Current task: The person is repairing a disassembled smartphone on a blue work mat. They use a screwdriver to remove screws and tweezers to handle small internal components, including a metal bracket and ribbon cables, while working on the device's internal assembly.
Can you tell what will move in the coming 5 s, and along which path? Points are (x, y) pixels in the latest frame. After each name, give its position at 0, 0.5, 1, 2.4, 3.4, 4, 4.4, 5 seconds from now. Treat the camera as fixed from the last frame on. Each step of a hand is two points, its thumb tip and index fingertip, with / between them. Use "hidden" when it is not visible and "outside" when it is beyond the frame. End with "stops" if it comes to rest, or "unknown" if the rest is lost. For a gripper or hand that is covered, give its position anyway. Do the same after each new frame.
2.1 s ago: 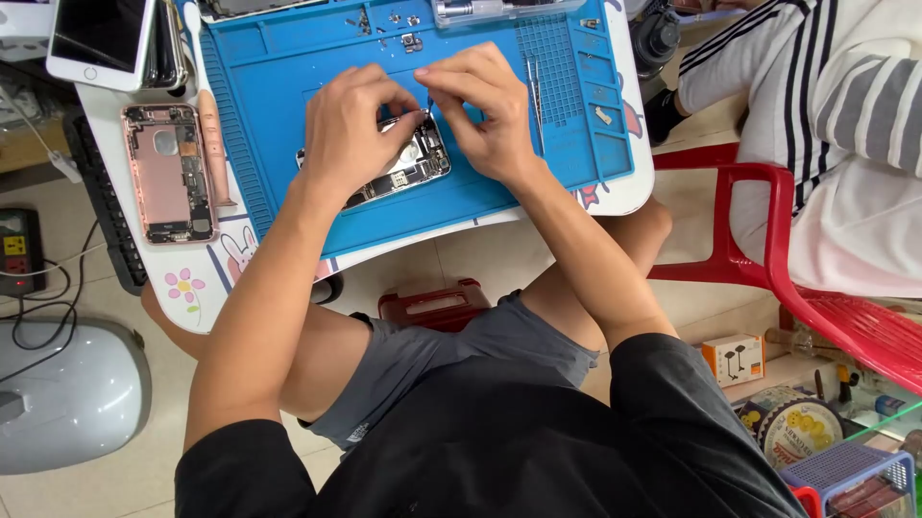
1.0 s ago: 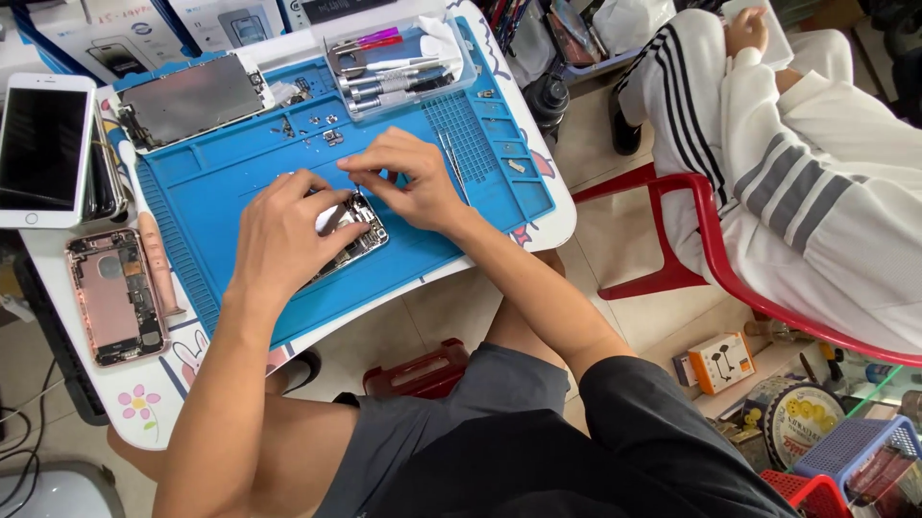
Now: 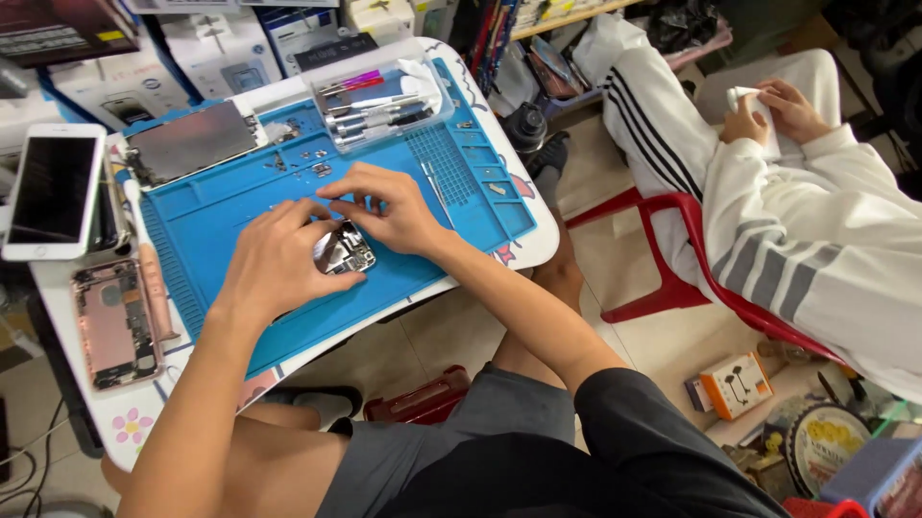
blue precision screwdriver: (367, 201) (366, 202) (353, 182) (339, 203) (351, 192) (349, 186) (350, 184) (346, 191)
left hand: (361, 276)/(338, 227) (360, 277)/(334, 235) (361, 286)/(321, 242) (353, 276)/(331, 240) (354, 276)/(333, 241) (354, 278)/(335, 252) stops
right hand: (332, 206)/(320, 196) (332, 202)/(324, 195) (355, 174)/(353, 140) (330, 208)/(334, 207) (357, 179)/(346, 186) (346, 183)/(342, 185) stops

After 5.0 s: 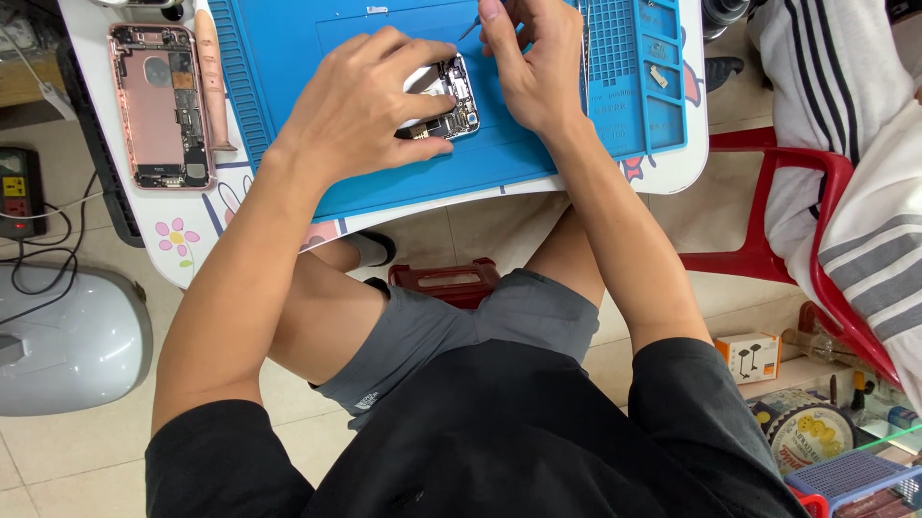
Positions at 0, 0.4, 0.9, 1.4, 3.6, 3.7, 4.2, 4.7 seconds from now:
opened silver smartphone chassis: (416, 107) (417, 106) (417, 105) (417, 105) (414, 102) (414, 98) (433, 88) (437, 100)
curved metal tweezers: (586, 58) (586, 58) (586, 58) (586, 58) (586, 58) (586, 58) (562, 73) (606, 99)
left hand: (453, 146)/(445, 106) (455, 142)/(446, 111) (455, 143)/(445, 106) (455, 146)/(441, 113) (452, 144)/(450, 95) (453, 141)/(450, 87) (476, 110)/(449, 21) (480, 32)/(482, 2)
right hand: (492, 4)/(484, 13) (491, 10)/(484, 20) (486, 6)/(481, 10) (485, 5)/(480, 9) outside outside (566, 84)/(569, 70) (591, 87)/(590, 70)

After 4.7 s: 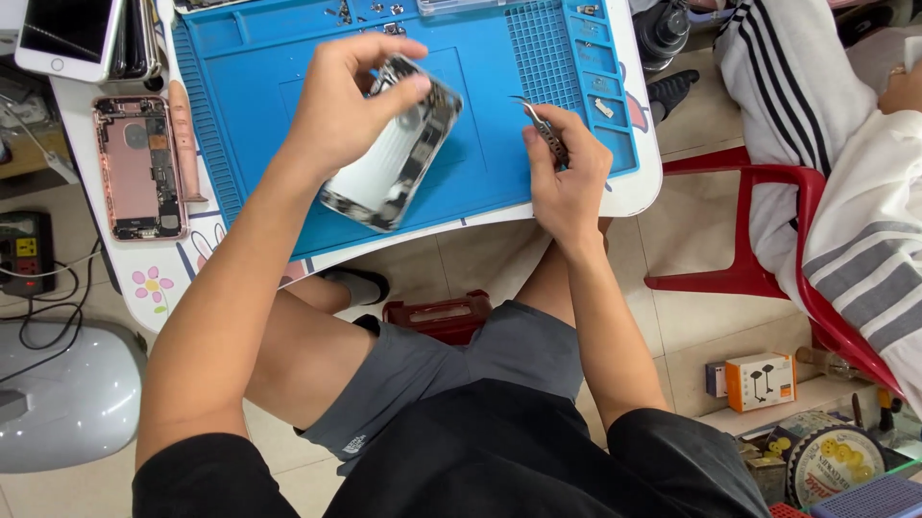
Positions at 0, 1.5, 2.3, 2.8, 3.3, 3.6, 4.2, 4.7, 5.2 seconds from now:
opened silver smartphone chassis: (392, 147) (449, 168) stops
curved metal tweezers: (549, 135) (477, 111) stops
left hand: (424, 85)/(425, 59) (424, 117)/(424, 110) (419, 118)/(420, 112) (417, 117)/(418, 112) (418, 116)/(416, 116) (421, 117)/(416, 118) (421, 118)/(417, 116) (425, 123)/(420, 116) (426, 123)/(424, 119)
right hand: (532, 125)/(531, 111) (453, 108)/(452, 105) (454, 109)/(453, 105) (450, 110)/(450, 105) (454, 111)/(455, 106) (455, 113)/(454, 106) stops

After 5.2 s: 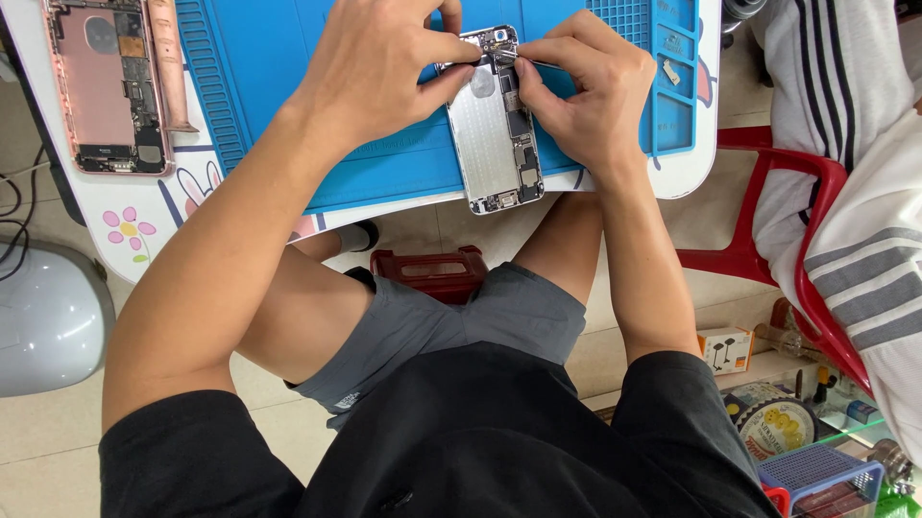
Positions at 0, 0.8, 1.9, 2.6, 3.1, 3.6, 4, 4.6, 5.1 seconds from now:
left hand: (473, 61)/(471, 56) (474, 56)/(453, 66) (473, 53)/(450, 67) (469, 40)/(459, 58) (465, 42)/(461, 57) (461, 45)/(462, 58) (459, 47)/(464, 59) (471, 45)/(459, 63) (478, 51)/(463, 65)

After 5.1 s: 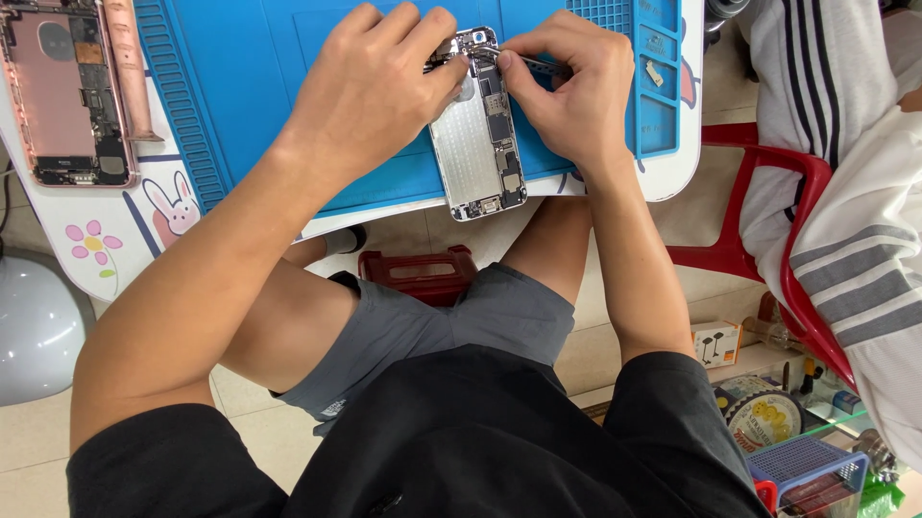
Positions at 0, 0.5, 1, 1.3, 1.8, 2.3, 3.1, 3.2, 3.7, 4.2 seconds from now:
curved metal tweezers: (529, 59) (526, 61) (527, 59) (526, 59) (526, 59) (522, 59) (519, 61) (520, 60) (541, 36) (566, 43)
right hand: (505, 48)/(502, 56) (502, 49)/(500, 55) (503, 48)/(500, 56) (502, 46)/(500, 57) (504, 48)/(501, 60) (503, 50)/(500, 58) (499, 53)/(499, 56) (498, 54)/(500, 56) (523, 29)/(524, 19) (542, 13)/(547, 21)

